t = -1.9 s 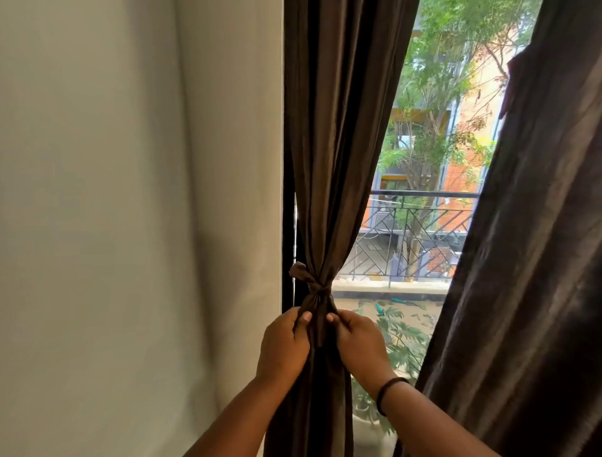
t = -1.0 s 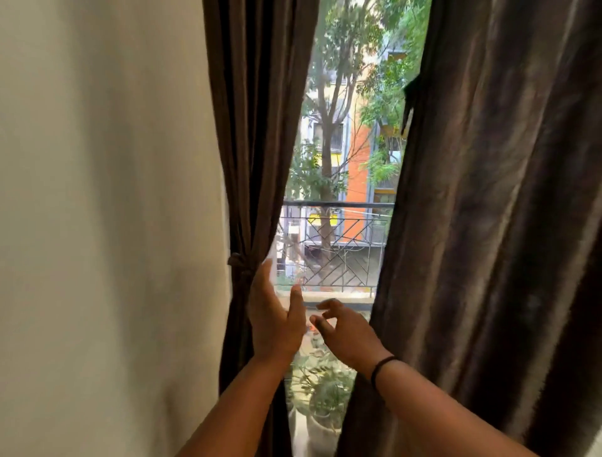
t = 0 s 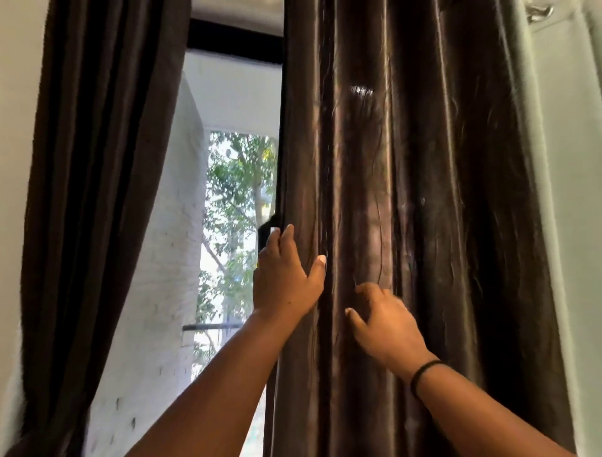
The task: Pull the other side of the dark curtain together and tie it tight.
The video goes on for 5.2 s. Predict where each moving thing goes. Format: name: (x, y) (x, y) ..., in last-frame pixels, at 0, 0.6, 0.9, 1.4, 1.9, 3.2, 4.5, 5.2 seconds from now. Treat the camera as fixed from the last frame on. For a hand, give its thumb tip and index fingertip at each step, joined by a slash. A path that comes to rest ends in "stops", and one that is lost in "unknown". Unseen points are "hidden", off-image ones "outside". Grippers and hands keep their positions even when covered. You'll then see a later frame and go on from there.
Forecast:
dark brown curtain: (409, 236) (395, 159) (386, 161) (377, 147) (330, 145) (407, 148) (366, 149) (389, 154)
left hand: (321, 255)/(289, 222) (332, 150)/(304, 113) (327, 113)/(307, 85) (311, 98)/(307, 109) (268, 93)/(272, 97) (380, 105)/(376, 101) (340, 94)/(343, 72) (384, 109)/(376, 92)
right hand: (346, 307)/(355, 285) (360, 170)/(373, 153) (375, 121)/(397, 110) (365, 103)/(361, 103) (272, 71)/(269, 72) (379, 114)/(380, 119) (340, 104)/(337, 110) (431, 112)/(433, 111)

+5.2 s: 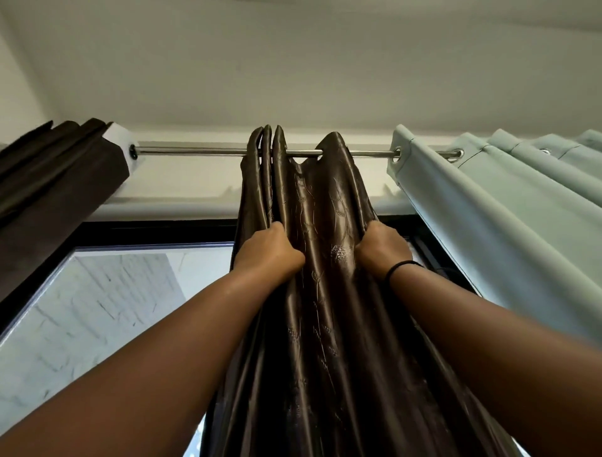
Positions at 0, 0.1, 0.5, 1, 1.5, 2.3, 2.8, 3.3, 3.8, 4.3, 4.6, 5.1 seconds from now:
dark brown curtain: (329, 311) (331, 311) (300, 314) (245, 315) (263, 336) (273, 451) outside outside outside outside outside outside
left hand: (295, 253)/(282, 237) (296, 252)/(281, 217) (280, 250)/(271, 245) (227, 249)/(230, 252) (260, 274)/(240, 254) outside/(308, 426) (226, 411)/(254, 437) outside outside outside outside outside
right hand: (367, 245)/(366, 244) (364, 243)/(364, 246) (301, 244)/(296, 243) (235, 242)/(218, 223) (256, 262)/(257, 275) (259, 411)/(263, 398) (230, 435)/(213, 450) (211, 442)/(209, 454) (202, 441)/(201, 455) (228, 393)/(178, 437) outside/(238, 447) outside

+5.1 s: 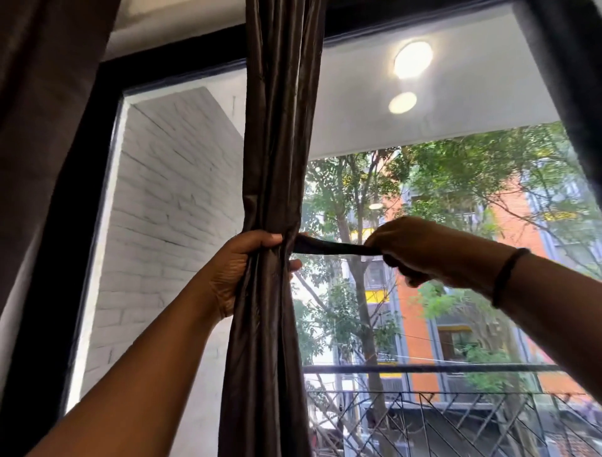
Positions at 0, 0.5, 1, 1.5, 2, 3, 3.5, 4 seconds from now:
dark brown curtain: (271, 245) (287, 242) (270, 240) (260, 223) (304, 212) (295, 212) (284, 216) (306, 217)
dark fabric curtain tie: (329, 247) (303, 250) (254, 239) (261, 225) (305, 232) (330, 202) (320, 183) (320, 217)
left hand: (283, 242)/(302, 243) (299, 241)/(290, 238) (216, 232)/(219, 255) (234, 240)/(244, 241) (276, 227)/(286, 248) (300, 218)/(319, 213) (296, 206)/(322, 190) (316, 228)/(327, 224)
right hand: (363, 247)/(368, 262) (258, 223)/(266, 249) (243, 220)/(252, 239) (238, 217)/(282, 216) (275, 236)/(312, 214) (297, 236)/(306, 223) (293, 234)/(290, 238) (312, 221)/(301, 216)

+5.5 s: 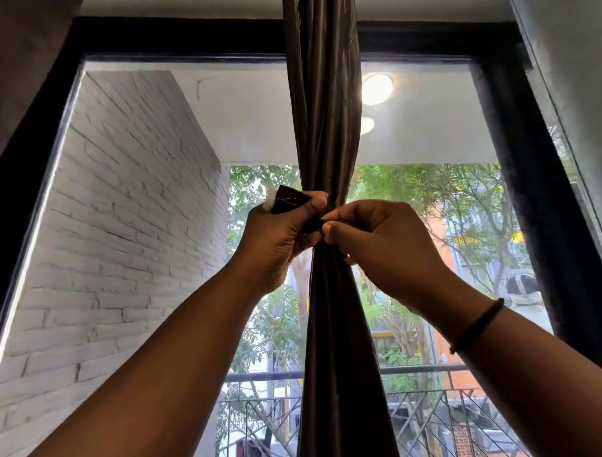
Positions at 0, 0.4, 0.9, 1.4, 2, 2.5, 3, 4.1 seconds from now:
dark brown curtain: (331, 236) (330, 234) (330, 240) (329, 231) (332, 235) (368, 246) (370, 253) (347, 240)
dark fabric curtain tie: (309, 215) (316, 207) (334, 229) (327, 217) (332, 220) (369, 229) (371, 240) (360, 222)
left hand: (323, 198)/(325, 197) (330, 211)/(338, 200) (338, 221)/(344, 235) (335, 219)/(350, 207) (333, 222)/(339, 204) (364, 240)/(342, 267) (356, 265)/(355, 304) (335, 217)/(354, 205)
right hand: (327, 225)/(321, 225) (322, 234)/(328, 236) (323, 229)/(330, 205) (331, 221)/(331, 198) (336, 210)/(335, 219) (393, 222)/(384, 214) (400, 225)/(391, 217) (396, 218)/(387, 222)

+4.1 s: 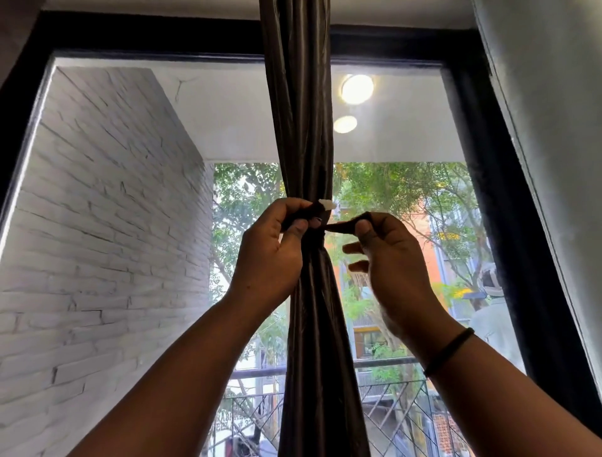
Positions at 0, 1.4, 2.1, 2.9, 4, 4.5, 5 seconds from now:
dark brown curtain: (312, 240) (298, 140) (294, 236) (331, 286) (353, 383) (331, 391) outside
dark fabric curtain tie: (322, 224) (301, 222) stops
left hand: (302, 218)/(317, 208) (277, 119)/(285, 147) (297, 275)/(303, 284) (214, 371)/(227, 394) (225, 351)/(241, 374) outside outside
right hand: (359, 220)/(349, 224) (309, 123)/(307, 143) (302, 265)/(295, 281) (353, 334)/(342, 334) (459, 352)/(488, 378) outside outside

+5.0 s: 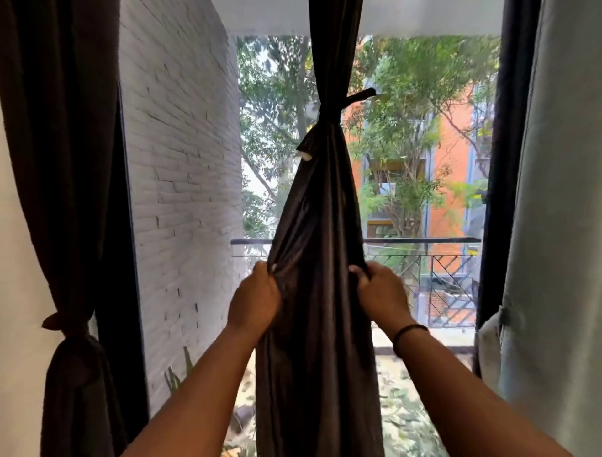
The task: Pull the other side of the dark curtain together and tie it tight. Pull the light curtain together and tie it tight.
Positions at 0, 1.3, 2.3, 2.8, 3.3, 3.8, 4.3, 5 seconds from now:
dark brown curtain: (320, 236) (322, 256) (328, 229) (332, 222) (324, 223) (326, 236) (337, 243) (337, 243)
left hand: (270, 273)/(268, 275) (266, 340)/(283, 319) (306, 329)/(308, 327) (331, 322)/(329, 334) (323, 332)/(321, 332) (310, 338)/(311, 332) (374, 379)/(336, 330) outside/(586, 327)
right hand: (355, 268)/(353, 271) (355, 326)/(365, 340) (340, 324)/(343, 322) (366, 284)/(370, 285) (356, 282)/(357, 285) (350, 300)/(354, 302) (379, 379)/(393, 359) outside

